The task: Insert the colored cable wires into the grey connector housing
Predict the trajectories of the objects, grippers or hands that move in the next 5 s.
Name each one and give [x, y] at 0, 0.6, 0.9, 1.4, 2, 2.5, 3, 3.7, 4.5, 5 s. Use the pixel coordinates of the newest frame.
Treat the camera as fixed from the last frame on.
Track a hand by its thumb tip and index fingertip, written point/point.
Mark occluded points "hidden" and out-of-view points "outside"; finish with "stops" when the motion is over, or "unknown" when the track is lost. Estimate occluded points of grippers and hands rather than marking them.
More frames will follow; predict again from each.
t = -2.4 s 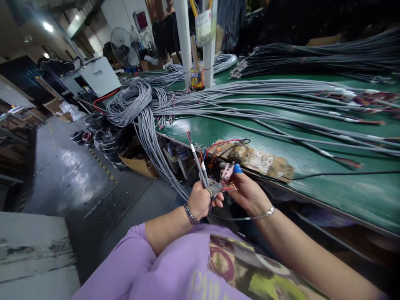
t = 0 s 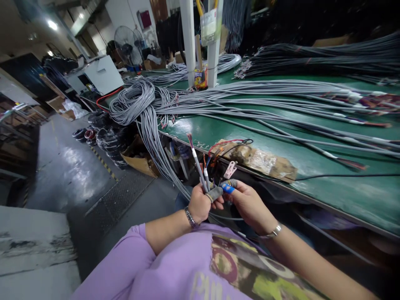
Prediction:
bunch of grey cables with colored wire ends: [204, 178] [213, 178] [206, 178] [206, 174] [206, 174] [206, 174] [204, 178] [204, 180] [203, 175] [207, 173]
left hand: [223, 186]/[218, 195] [230, 192]/[224, 199] [225, 187]/[221, 196] [228, 181]/[223, 190] [225, 181]/[221, 187] [225, 180]/[221, 186] [223, 184]/[219, 192] [223, 186]/[219, 194] [223, 182]/[218, 190] [228, 181]/[221, 188]
right hand: [222, 186]/[225, 191] [222, 185]/[226, 192] [224, 183]/[225, 191] [234, 166]/[229, 176] [238, 161]/[229, 167] [241, 160]/[230, 168] [232, 182]/[225, 186] [224, 186]/[224, 190] [235, 167]/[229, 175] [238, 166]/[229, 178]

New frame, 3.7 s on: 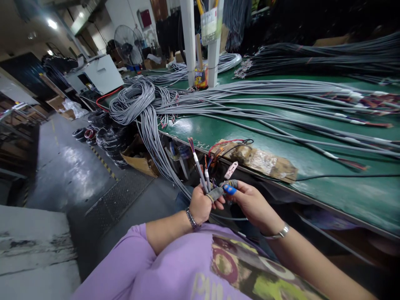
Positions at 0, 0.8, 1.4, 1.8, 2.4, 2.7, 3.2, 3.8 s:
bunch of grey cables with colored wire ends: [204, 180] [203, 175] [207, 173] [208, 173] [207, 174] [212, 174] [210, 173] [208, 176]
left hand: [223, 186]/[219, 194] [223, 183]/[218, 190] [229, 181]/[221, 188] [228, 183]/[222, 190] [229, 185]/[223, 191] [234, 188]/[228, 195] [230, 183]/[227, 188] [229, 186]/[223, 193]
right hand: [224, 186]/[225, 191] [236, 167]/[229, 175] [239, 167]/[229, 179] [239, 163]/[227, 172] [239, 164]/[227, 169] [240, 163]/[227, 169] [241, 164]/[225, 172] [236, 170]/[224, 179]

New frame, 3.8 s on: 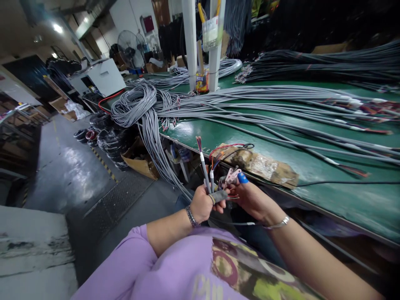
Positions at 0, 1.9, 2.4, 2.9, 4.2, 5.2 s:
right hand: [236, 174]/[225, 182] [238, 167]/[229, 176] unknown

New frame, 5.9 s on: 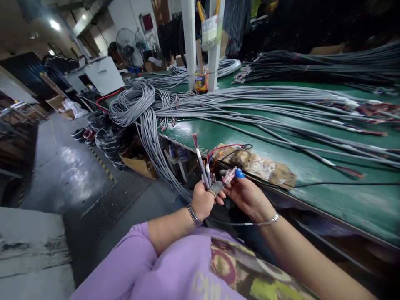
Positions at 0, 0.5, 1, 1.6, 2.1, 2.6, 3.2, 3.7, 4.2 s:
left hand: [224, 180]/[220, 188] [222, 182]/[219, 190] [221, 182]/[219, 190] [224, 191]/[220, 198] [218, 185]/[216, 194] [218, 181]/[217, 190] [223, 183]/[220, 189] [223, 185]/[220, 193] [218, 184]/[215, 190]
right hand: [236, 168]/[226, 175] [236, 168]/[228, 174] [236, 169]/[227, 174] [222, 188]/[224, 192] [222, 188]/[225, 192] [238, 170]/[226, 177] [235, 168]/[229, 173] [239, 169]/[229, 176] [222, 187]/[223, 190]

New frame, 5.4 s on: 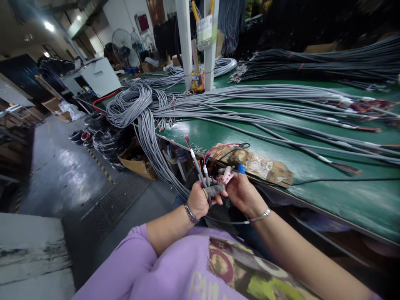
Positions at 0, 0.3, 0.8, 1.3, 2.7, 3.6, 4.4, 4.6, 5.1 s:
bunch of grey cables with colored wire ends: [203, 177] [200, 181] [203, 185] [199, 181] [189, 179] [198, 189] [201, 187] [198, 181] [202, 177]
left hand: [222, 186]/[221, 188] [217, 191]/[217, 195] [219, 194]/[215, 198] [217, 188]/[215, 195] [206, 187]/[205, 191] [215, 195]/[210, 198] [220, 199]/[219, 200] [219, 192]/[218, 192] [220, 187]/[220, 189]

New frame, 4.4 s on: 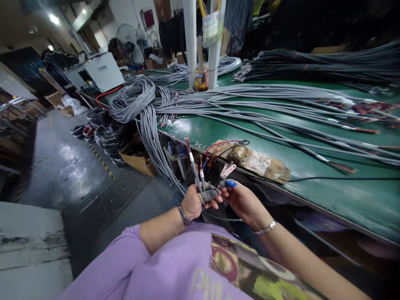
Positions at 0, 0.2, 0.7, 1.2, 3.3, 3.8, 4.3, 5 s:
bunch of grey cables with colored wire ends: [199, 181] [197, 175] [201, 171] [193, 172] [206, 179] [209, 194] [215, 209] [207, 193]
left hand: [218, 191]/[216, 194] [216, 185]/[216, 186] [218, 180]/[218, 183] [209, 182]/[211, 184] [212, 181]/[226, 197] [216, 204]/[224, 213] [225, 221]/[222, 232] [214, 198]/[210, 218]
right hand: [227, 180]/[225, 187] [233, 167]/[224, 175] [233, 164]/[226, 179] [233, 167]/[225, 173] unknown

